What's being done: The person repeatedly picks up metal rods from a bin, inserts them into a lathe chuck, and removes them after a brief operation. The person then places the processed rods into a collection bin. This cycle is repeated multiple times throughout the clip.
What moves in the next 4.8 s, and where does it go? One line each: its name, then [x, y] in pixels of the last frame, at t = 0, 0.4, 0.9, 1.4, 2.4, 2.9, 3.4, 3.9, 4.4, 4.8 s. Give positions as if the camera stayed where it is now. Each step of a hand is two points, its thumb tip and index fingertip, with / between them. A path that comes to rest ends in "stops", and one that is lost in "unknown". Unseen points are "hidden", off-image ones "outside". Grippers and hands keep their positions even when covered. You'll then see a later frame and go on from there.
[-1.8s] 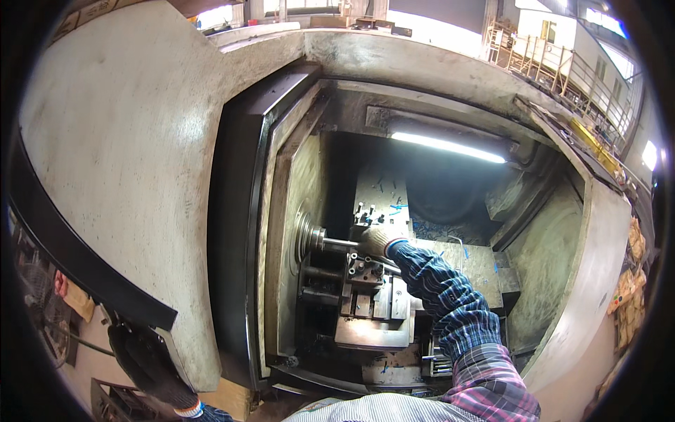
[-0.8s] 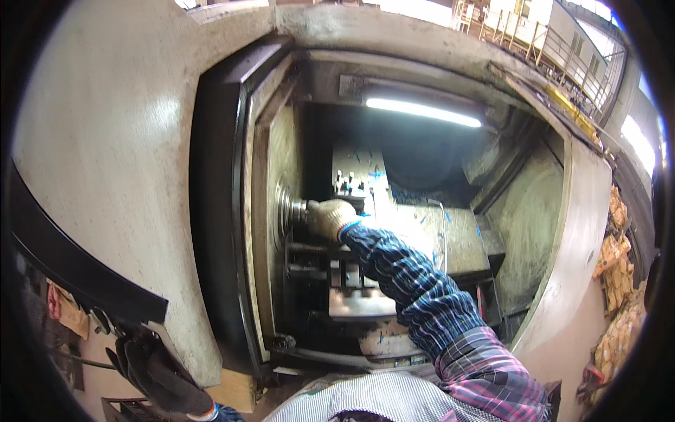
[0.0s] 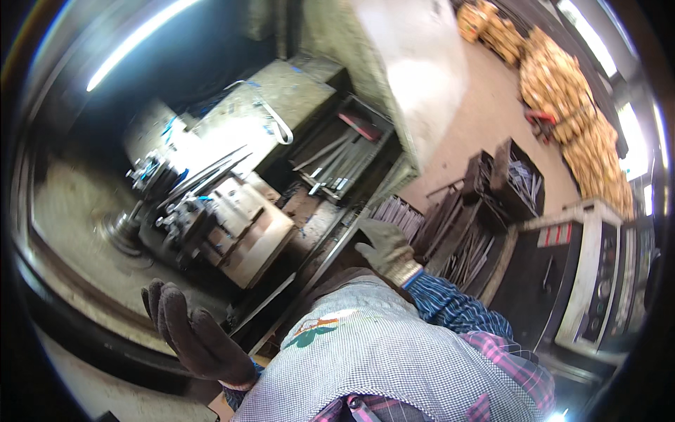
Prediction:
left hand: [190, 316]/[168, 290] [410, 122]/[411, 91] [407, 70]/[396, 52] [403, 69]/[390, 51] [398, 68]/[381, 51] [377, 63]/[358, 44] [361, 63]/[344, 41] [361, 60]/[351, 38] [369, 63]/[347, 43] [370, 66]/[352, 46]
right hand: [358, 248]/[362, 223] [434, 277]/[441, 270] [458, 287]/[463, 286] [454, 282]/[457, 282] [463, 287]/[464, 289] [454, 279]/[462, 281] [449, 277]/[463, 274] [444, 275]/[455, 279] [446, 278]/[446, 282] [455, 277]/[456, 280]

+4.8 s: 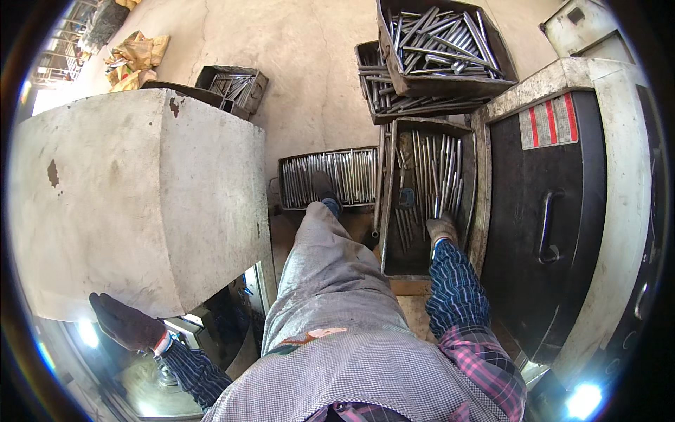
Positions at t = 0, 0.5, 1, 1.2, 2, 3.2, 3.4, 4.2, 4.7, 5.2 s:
bunch of plain steel rods: [448, 193] [446, 216] [460, 235] [470, 252] [504, 378] [547, 354] stops
smooth steel rod: hidden hidden hidden hidden hidden [468, 372] [459, 363] [457, 367] [455, 384] [522, 384]
left hand: [104, 298]/[93, 295] [105, 294]/[94, 290] [104, 283]/[94, 279] [105, 286]/[91, 279] [476, 363]/[474, 364] [591, 393]/[592, 381] [600, 378]/[603, 364] [595, 288]/[601, 275] [574, 317]/[574, 309] unknown
right hand: [434, 221]/[441, 218] [435, 224]/[445, 227] [450, 232]/[450, 232] [456, 261]/[455, 259] [474, 401]/[486, 397] [469, 369]/[463, 372] [459, 374]/[457, 374] [451, 371]/[449, 372] [463, 373]/[460, 369] [516, 388]/[519, 383]

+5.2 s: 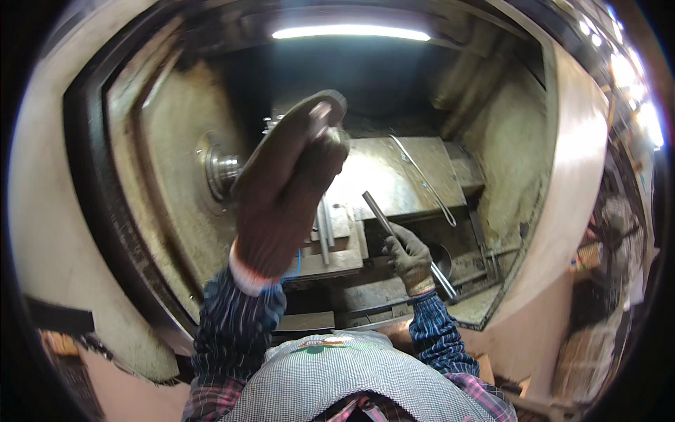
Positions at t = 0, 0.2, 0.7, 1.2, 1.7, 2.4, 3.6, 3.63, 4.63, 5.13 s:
steel rod with stepped end: [320, 118] [136, 295] [120, 394] [124, 385] [115, 376] [126, 364] outside outside outside outside
smooth steel rod: [386, 226] [335, 174] [272, 161] [283, 161] [247, 163] [251, 168] [239, 184] [234, 199] hidden hidden
left hand: [340, 158]/[332, 104] [150, 302]/[143, 238] [99, 377]/[89, 362] [110, 364]/[94, 358] [107, 356]/[89, 350] [121, 350]/[105, 340] outside outside unknown
right hand: [389, 239]/[388, 229] [346, 191]/[350, 180] [287, 161]/[290, 157] [316, 161]/[322, 154] [241, 180]/[253, 165] [264, 196]/[274, 180] [234, 201]/[228, 167] [229, 217]/[221, 182] outside outside

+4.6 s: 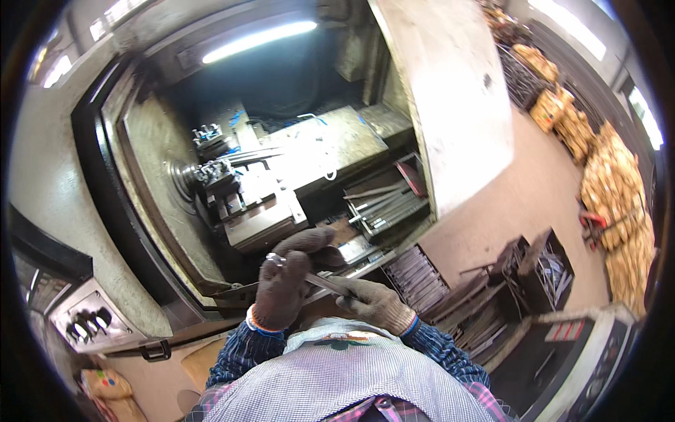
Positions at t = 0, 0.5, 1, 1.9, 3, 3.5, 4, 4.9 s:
machined steel rod: hidden hidden hidden [195, 168] [267, 152] [236, 140] hidden hidden
steel rod with stepped end: [314, 279] [350, 253] [327, 240] [367, 232] [376, 237] [315, 175] [226, 161] [208, 173]
left hand: [293, 256]/[322, 236] [349, 231]/[345, 222] [312, 223]/[308, 215] [323, 150]/[315, 143] [289, 149]/[288, 148] [226, 176]/[205, 153] [104, 338]/[92, 334] [118, 346]/[101, 346]
right hand: [341, 303]/[335, 279] [370, 276]/[366, 261] [348, 260]/[344, 247] [378, 261]/[377, 253] [387, 264]/[388, 257] [330, 193]/[332, 191] [236, 156]/[241, 150] [209, 181]/[216, 169]

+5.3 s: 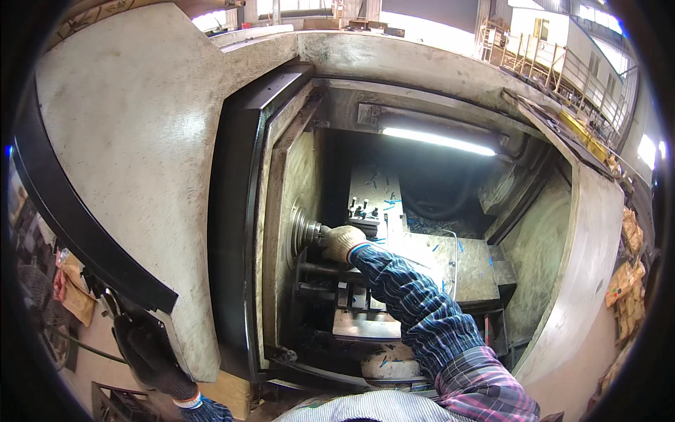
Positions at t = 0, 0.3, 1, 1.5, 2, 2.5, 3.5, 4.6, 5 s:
bunch of machined steel rods: hidden hidden [386, 274] [425, 352] outside outside outside [438, 388] [439, 390]
left hand: [142, 337]/[121, 324] [157, 345]/[143, 333] [204, 370]/[188, 351] [376, 370]/[379, 356] outside outside outside [417, 385]/[417, 377] [408, 387]/[407, 381]
right hand: [326, 254]/[326, 235] [321, 243]/[330, 229] [404, 287]/[403, 271] [406, 382]/[414, 372] outside outside outside outside outside

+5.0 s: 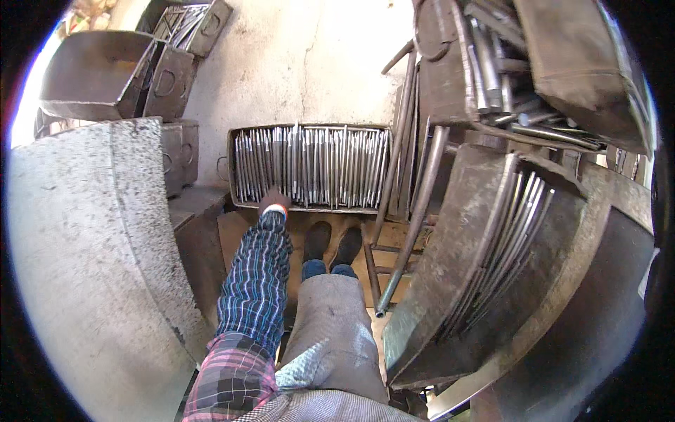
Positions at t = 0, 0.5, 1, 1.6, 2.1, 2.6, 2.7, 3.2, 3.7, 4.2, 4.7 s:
plain steel rod: hidden hidden hidden [552, 387] [552, 387] [547, 390] [544, 398] [506, 420] [498, 415] outside outside
left hand: [282, 198]/[273, 194] [303, 235]/[294, 227] [347, 181]/[334, 155] [583, 387]/[614, 344] unknown
right hand: [404, 380]/[399, 378] [395, 395]/[387, 390] [371, 404]/[364, 400] [455, 418]/[450, 412] [522, 411]/[524, 404] [534, 409]/[540, 402] [532, 421]/[539, 408] outside/[503, 420] outside/[490, 416] outside outside

